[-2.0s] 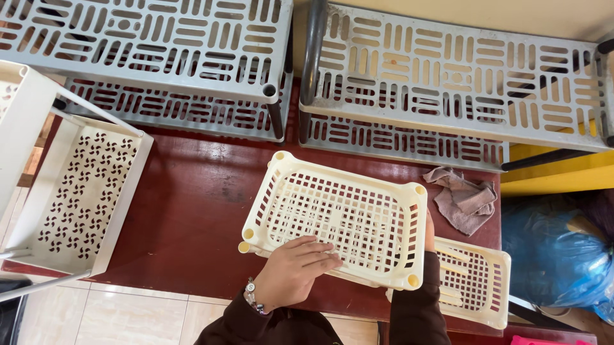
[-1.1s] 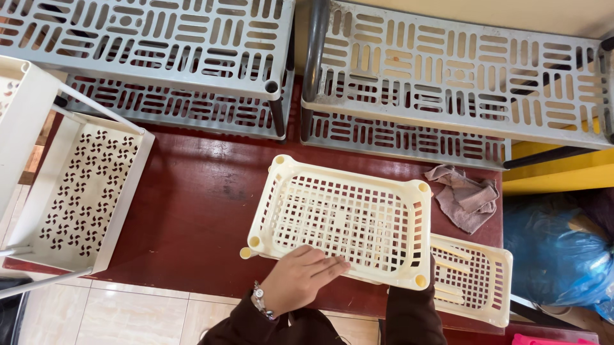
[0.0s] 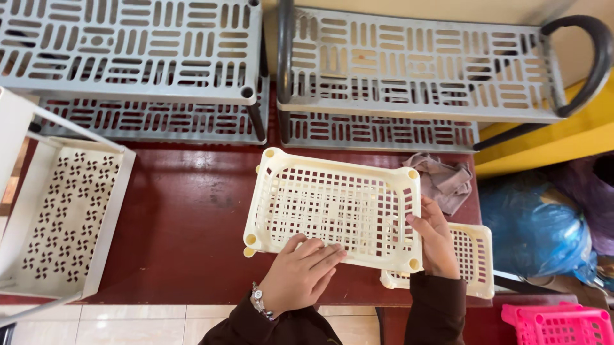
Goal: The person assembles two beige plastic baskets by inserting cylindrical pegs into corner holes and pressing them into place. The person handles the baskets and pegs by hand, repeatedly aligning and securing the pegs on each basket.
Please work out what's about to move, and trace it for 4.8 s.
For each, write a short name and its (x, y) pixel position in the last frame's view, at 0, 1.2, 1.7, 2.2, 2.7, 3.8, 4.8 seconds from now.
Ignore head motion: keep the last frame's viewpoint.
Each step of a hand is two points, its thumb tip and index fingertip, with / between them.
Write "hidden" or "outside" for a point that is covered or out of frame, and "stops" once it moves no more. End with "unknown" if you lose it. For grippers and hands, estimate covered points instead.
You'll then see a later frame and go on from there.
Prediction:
beige plastic lattice basket: (334, 211) (498, 276) (462, 259) (450, 254) (447, 253) stops
left hand: (330, 270)/(342, 252) (450, 317)/(435, 269) (417, 288)/(408, 261) (402, 280)/(395, 256) (403, 282)/(394, 247) (344, 274)/(344, 243) (250, 249)/(258, 239)
right hand: (411, 216)/(411, 195) (559, 326)/(568, 303) (515, 290)/(526, 276) (502, 283)/(512, 270) (495, 282)/(511, 270) (393, 249)/(396, 237) (264, 248)/(263, 219)

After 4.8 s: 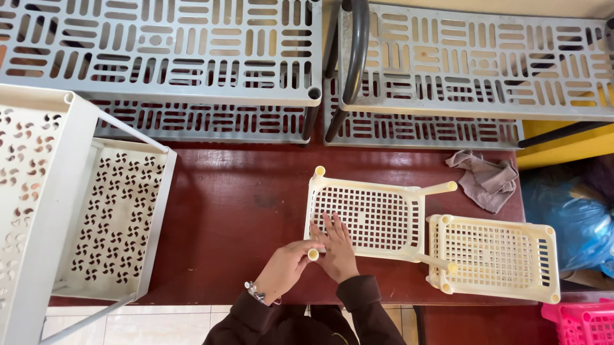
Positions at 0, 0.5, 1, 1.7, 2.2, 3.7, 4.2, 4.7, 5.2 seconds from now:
beige cylindrical peg: (313, 253) (312, 253) (313, 253) (315, 250) (312, 252) (309, 252) (313, 252) (318, 251) (320, 225)
left hand: (312, 256)/(320, 245) (308, 256)/(319, 248) (314, 255)/(316, 248) (317, 256)/(314, 249) (308, 255)/(319, 246) (309, 262)/(315, 241) (313, 257)/(306, 247) (310, 255)/(316, 249) (325, 237)/(312, 227)

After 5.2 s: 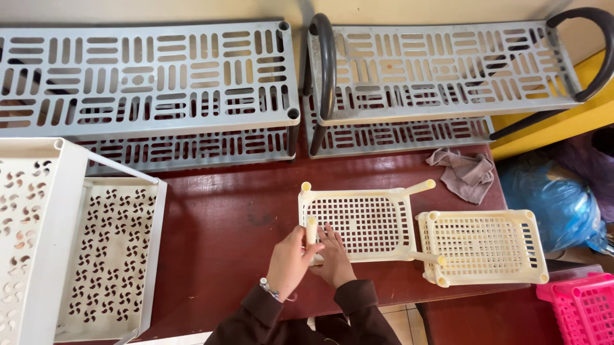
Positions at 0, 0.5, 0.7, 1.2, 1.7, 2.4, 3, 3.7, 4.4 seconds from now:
beige cylindrical peg: (311, 234) (322, 238) (357, 243) (466, 260) (461, 221) stops
left hand: (321, 245)/(308, 237) (330, 242)/(329, 222) (370, 247)/(367, 235) (417, 256)/(412, 237) (425, 261)/(423, 242) (432, 261)/(433, 248) (429, 258)/(430, 249) (428, 259)/(432, 252) (430, 263)/(440, 248)
right hand: (306, 267)/(307, 238) (332, 256)/(329, 231) (361, 265)/(361, 242) (472, 273)/(476, 251) (482, 261)/(484, 249) (409, 269)/(424, 242) (405, 264)/(408, 235) (399, 263)/(404, 234) (397, 263)/(401, 236)

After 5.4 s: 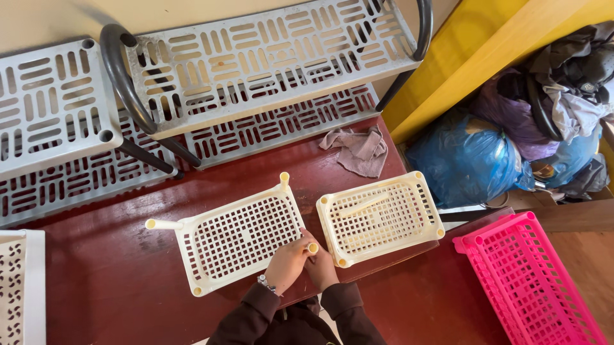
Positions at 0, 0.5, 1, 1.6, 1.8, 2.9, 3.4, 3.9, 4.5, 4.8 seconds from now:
beige cylindrical peg: (312, 247) (310, 248) (321, 224) (320, 227) (346, 236) (375, 207) (387, 231) (392, 235) stops
left hand: (313, 251)/(313, 246) (318, 251)/(306, 244) (324, 238)/(310, 232) (316, 247)/(317, 227) (342, 257)/(341, 234) (360, 238)/(360, 212) (368, 236)/(372, 226) (295, 191)/(272, 171) (290, 181)/(288, 173) (292, 182)/(284, 175)
right hand: (300, 258)/(302, 230) (304, 257)/(304, 235) (300, 258)/(304, 239) (329, 242)/(341, 218) (359, 234)/(374, 211) (408, 239)/(411, 230) (406, 232)/(407, 223) (310, 225)/(310, 208) (295, 217)/(292, 192) (295, 219)/(292, 192)

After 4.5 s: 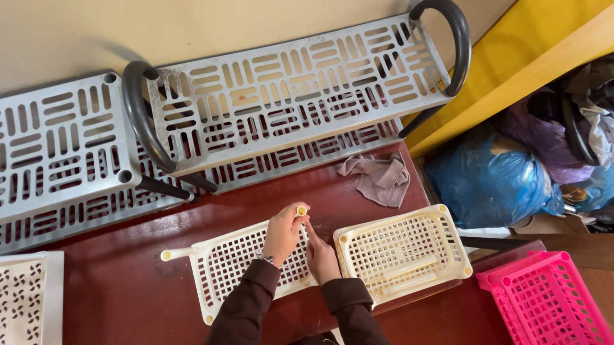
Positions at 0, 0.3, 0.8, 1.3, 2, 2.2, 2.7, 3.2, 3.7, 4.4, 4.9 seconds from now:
beige cylindrical peg: (300, 213) (300, 213) (304, 214) (309, 222) (416, 276) (412, 278) (416, 277) (407, 272) stops
left hand: (307, 215)/(305, 206) (308, 216)/(301, 209) (311, 218)/(305, 208) (318, 224)/(314, 204) (385, 301)/(396, 282) (385, 298)/(391, 282) (388, 298)/(392, 278) (378, 310)/(384, 287) (377, 302)/(352, 259) (357, 284)/(348, 249) (345, 281)/(335, 249)
right hand: (309, 247)/(308, 221) (309, 249)/(308, 221) (309, 247)/(310, 221) (319, 245)/(325, 223) (414, 272)/(432, 253) (424, 272)/(436, 258) (429, 268)/(439, 254) (427, 271)/(433, 258) (457, 267)/(469, 260) (451, 274)/(466, 269) (423, 262)/(450, 253)

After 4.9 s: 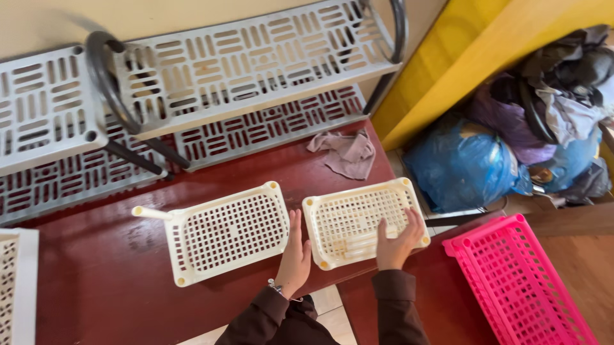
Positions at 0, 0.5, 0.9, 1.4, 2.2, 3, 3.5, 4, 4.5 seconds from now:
left hand: (309, 242)/(297, 211) (203, 234)/(161, 218) (153, 225)/(122, 207) (154, 219)/(154, 208) (160, 215)/(152, 214) (152, 218)/(151, 199) (167, 210)/(152, 220) (165, 215)/(160, 208) (160, 213)/(159, 206)
right hand: (383, 221)/(405, 210) (243, 239)/(244, 216) (197, 256)/(194, 229) stops

